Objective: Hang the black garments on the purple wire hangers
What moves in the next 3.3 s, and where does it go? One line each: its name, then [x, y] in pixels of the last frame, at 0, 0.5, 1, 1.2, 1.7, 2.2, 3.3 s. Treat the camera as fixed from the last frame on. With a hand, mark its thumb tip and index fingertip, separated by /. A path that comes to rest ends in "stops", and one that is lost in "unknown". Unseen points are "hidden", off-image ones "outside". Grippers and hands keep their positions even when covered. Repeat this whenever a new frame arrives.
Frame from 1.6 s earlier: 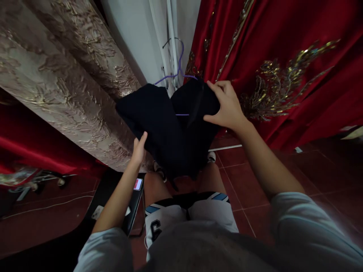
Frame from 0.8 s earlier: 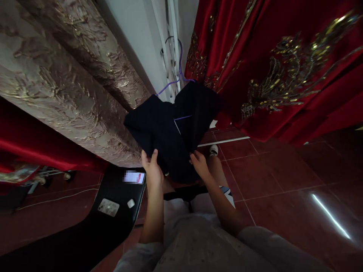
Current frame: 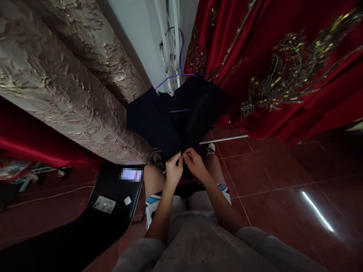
black garment: [176, 122] [174, 120] [183, 126] [183, 130] [175, 119] [193, 125] [178, 147]
left hand: [182, 157]/[185, 154] [182, 152]/[184, 154] [182, 97]/[181, 92] [188, 102]/[185, 103] [114, 94]/[119, 95] [182, 129]/[184, 130] [144, 146]/[145, 149]
right hand: [184, 155]/[185, 155] [188, 106]/[188, 114] [184, 92]/[187, 104] [187, 102]/[190, 112] [178, 125]/[182, 130] [186, 143]/[192, 133] [184, 112]/[181, 110]

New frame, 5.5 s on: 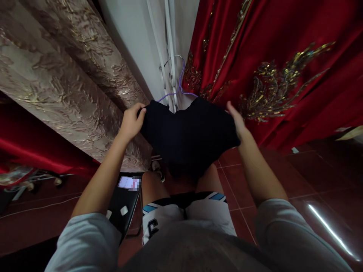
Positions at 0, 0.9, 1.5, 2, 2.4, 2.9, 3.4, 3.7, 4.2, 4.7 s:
black garment: [188, 136] [169, 146] [168, 150] [184, 138] [179, 128] [177, 131] [171, 133] [177, 140] [183, 125] [173, 167]
purple wire hanger: [179, 94] [160, 119] [138, 118] [167, 102] stops
left hand: [146, 109]/[148, 108] [167, 126]/[171, 117] [130, 117]/[122, 106] [170, 148]/[173, 144] [180, 154]/[175, 147] [178, 159]/[173, 154] [181, 148]/[181, 145] [175, 118]/[176, 117] unknown

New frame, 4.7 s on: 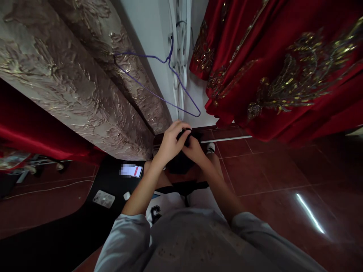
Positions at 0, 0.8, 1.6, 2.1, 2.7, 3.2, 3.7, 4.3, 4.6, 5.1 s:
black garment: [180, 157] [180, 145] [194, 126] [193, 125] [202, 115] [188, 174] [181, 118] [186, 124] [184, 123] [184, 116]
purple wire hanger: [166, 74] [166, 74] [182, 75] [179, 79] [180, 67] [174, 126] [214, 64] [192, 76] stops
left hand: [187, 130]/[189, 129] [154, 150]/[150, 154] [144, 101]/[150, 93] [142, 90]/[141, 88] [156, 93]/[153, 96] [193, 111]/[193, 116] [138, 119]/[159, 117] [167, 140]/[162, 135] [164, 146]/[153, 139] [190, 150]/[191, 153]
right hand: [178, 143]/[179, 138] [193, 114]/[191, 114] [235, 92]/[234, 94] [236, 89]/[235, 95] [288, 57]/[237, 67] [185, 133]/[182, 105] [219, 104]/[239, 77] [203, 123]/[212, 111] [191, 147]/[191, 154] [196, 121]/[193, 128]

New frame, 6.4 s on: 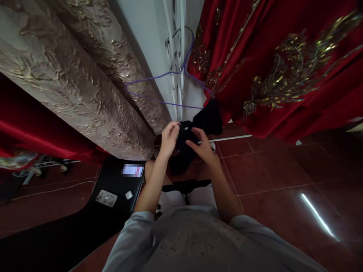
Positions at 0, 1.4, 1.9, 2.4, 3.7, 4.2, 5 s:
black garment: [188, 140] [195, 125] [199, 124] [196, 119] [186, 127] [185, 115] [181, 115]
purple wire hanger: [179, 82] [189, 78] [185, 78] [187, 74] [173, 72] [175, 79] [175, 79]
left hand: [180, 126]/[181, 128] [150, 102]/[158, 96] [157, 87]/[157, 84] [168, 87]/[166, 85] [168, 127]/[168, 119] [183, 139]/[181, 135] [183, 145]/[184, 147]
right hand: [188, 141]/[192, 132] [237, 99]/[235, 103] unknown

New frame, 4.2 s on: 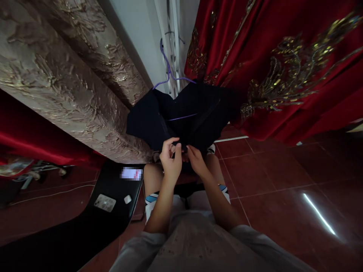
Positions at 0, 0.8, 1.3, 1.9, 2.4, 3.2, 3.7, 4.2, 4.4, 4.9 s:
black garment: [181, 119] [178, 119] [179, 127] [184, 118] [179, 160] [173, 142] [185, 125] [187, 125] [189, 120] [174, 172]
purple wire hanger: [172, 84] [172, 84] [172, 84] [172, 84] [172, 84] [175, 91] [170, 85] [170, 81] [166, 76] [151, 127]
left hand: [180, 144]/[178, 140] [181, 149]/[182, 151] [174, 127]/[171, 117] unknown
right hand: [186, 141]/[187, 144] [176, 146]/[179, 151] [177, 97]/[182, 108] [173, 133]/[178, 139] [173, 150]/[172, 148] [191, 115]/[195, 121] [227, 99]/[225, 101] [226, 93]/[211, 101] [249, 74]/[217, 88] [180, 135]/[179, 108]

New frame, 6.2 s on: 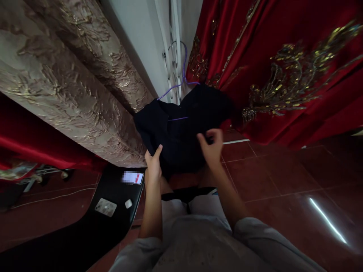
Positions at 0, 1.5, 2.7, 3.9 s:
black garment: [181, 130] [187, 135] [190, 141] [189, 150]
left hand: [163, 145]/[159, 142] [184, 114]/[182, 114] unknown
right hand: [198, 134]/[206, 131] [188, 108]/[187, 121] [186, 150]/[186, 151] [211, 123]/[215, 125]

